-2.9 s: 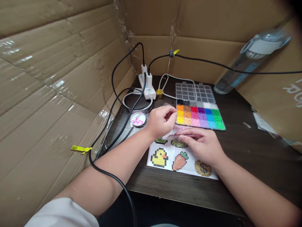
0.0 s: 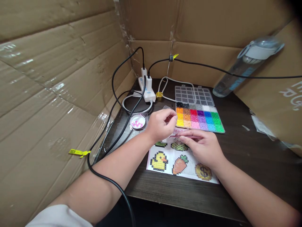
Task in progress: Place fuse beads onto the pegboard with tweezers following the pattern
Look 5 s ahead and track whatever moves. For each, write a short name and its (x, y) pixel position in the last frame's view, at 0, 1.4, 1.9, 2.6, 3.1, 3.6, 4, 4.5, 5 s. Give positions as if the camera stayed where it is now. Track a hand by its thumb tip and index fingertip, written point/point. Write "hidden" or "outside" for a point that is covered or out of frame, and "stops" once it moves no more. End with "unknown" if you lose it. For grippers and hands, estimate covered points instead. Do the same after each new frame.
pink tweezers: (183, 136) (218, 133) (213, 134) (213, 133) (212, 133) (212, 133) (211, 134) (217, 130) (187, 135)
right hand: (179, 137)/(178, 136) (209, 134)/(208, 132) (207, 133)/(206, 133) (206, 133)/(205, 132) (206, 133)/(205, 132) (207, 134)/(205, 132) (206, 133)/(204, 132) (212, 131)/(211, 128) (186, 137)/(180, 134)

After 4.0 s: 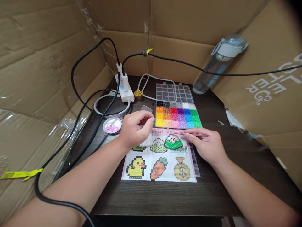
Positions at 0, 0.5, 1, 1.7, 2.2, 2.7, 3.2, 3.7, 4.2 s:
pink tweezers: (189, 134) (193, 131) (163, 140) (163, 141) (163, 141) (186, 128) (190, 133) stops
right hand: (184, 134)/(182, 133) (189, 132)/(188, 129) (161, 142)/(155, 139) (159, 142)/(157, 141) (159, 142)/(158, 142) (180, 128)/(179, 126) (184, 134)/(182, 132) (186, 131)/(184, 130) (185, 131)/(183, 130)

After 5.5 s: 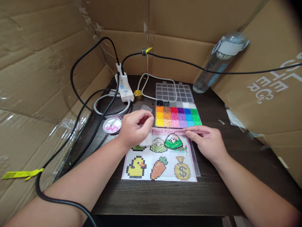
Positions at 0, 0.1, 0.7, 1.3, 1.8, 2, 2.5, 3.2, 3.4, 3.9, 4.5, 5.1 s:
pink tweezers: (191, 132) (191, 131) (192, 132) (191, 133) (191, 133) (190, 133) (190, 133) (189, 132) (189, 133) (190, 133) (195, 128) (160, 146)
right hand: (185, 131)/(183, 131) (186, 131)/(184, 130) (185, 132)/(185, 131) (185, 134)/(183, 133) (185, 134)/(183, 133) (184, 134)/(183, 133) (185, 133)/(183, 132) (184, 133)/(182, 132) (184, 133)/(182, 131) (184, 133)/(183, 131) (190, 130)/(187, 125) (158, 147)/(154, 146)

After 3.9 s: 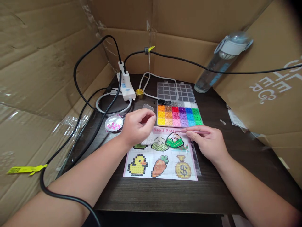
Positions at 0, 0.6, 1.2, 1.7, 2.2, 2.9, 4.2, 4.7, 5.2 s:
pink tweezers: (192, 132) (197, 127) (162, 144) (162, 142) stops
right hand: (185, 132)/(184, 130) (192, 129)/(189, 124) (160, 145)/(155, 145) (160, 144)/(157, 143) (160, 143)/(158, 142) (159, 143)/(158, 143) (159, 142)/(157, 142) stops

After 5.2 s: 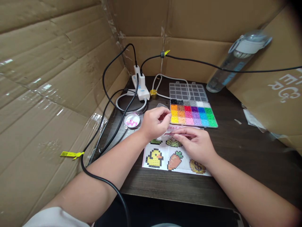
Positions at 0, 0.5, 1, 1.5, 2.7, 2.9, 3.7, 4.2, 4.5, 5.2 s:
pink tweezers: (177, 134) (177, 135) (178, 135) (179, 135) (178, 135) (178, 135) (196, 127) (212, 129) (209, 130) (206, 131)
right hand: (174, 135)/(172, 135) (174, 135)/(173, 136) (175, 136)/(174, 136) (176, 135)/(174, 135) (175, 136)/(173, 136) (174, 136)/(173, 137) (191, 127)/(190, 125) (204, 129)/(202, 128) (201, 130)/(201, 129) (200, 131)/(199, 131)

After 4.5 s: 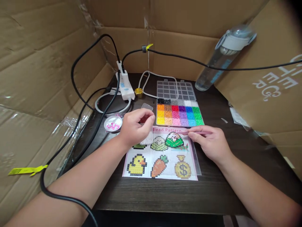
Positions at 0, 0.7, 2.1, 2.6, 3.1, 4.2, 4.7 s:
pink tweezers: (195, 133) (192, 134) (159, 143) (161, 142) (161, 142) (204, 125) (196, 133)
right hand: (187, 133)/(187, 132) (186, 135)/(184, 134) (157, 143)/(151, 141) (158, 143)/(156, 142) (158, 143)/(155, 142) (196, 125)/(195, 122) (188, 133)/(187, 131)

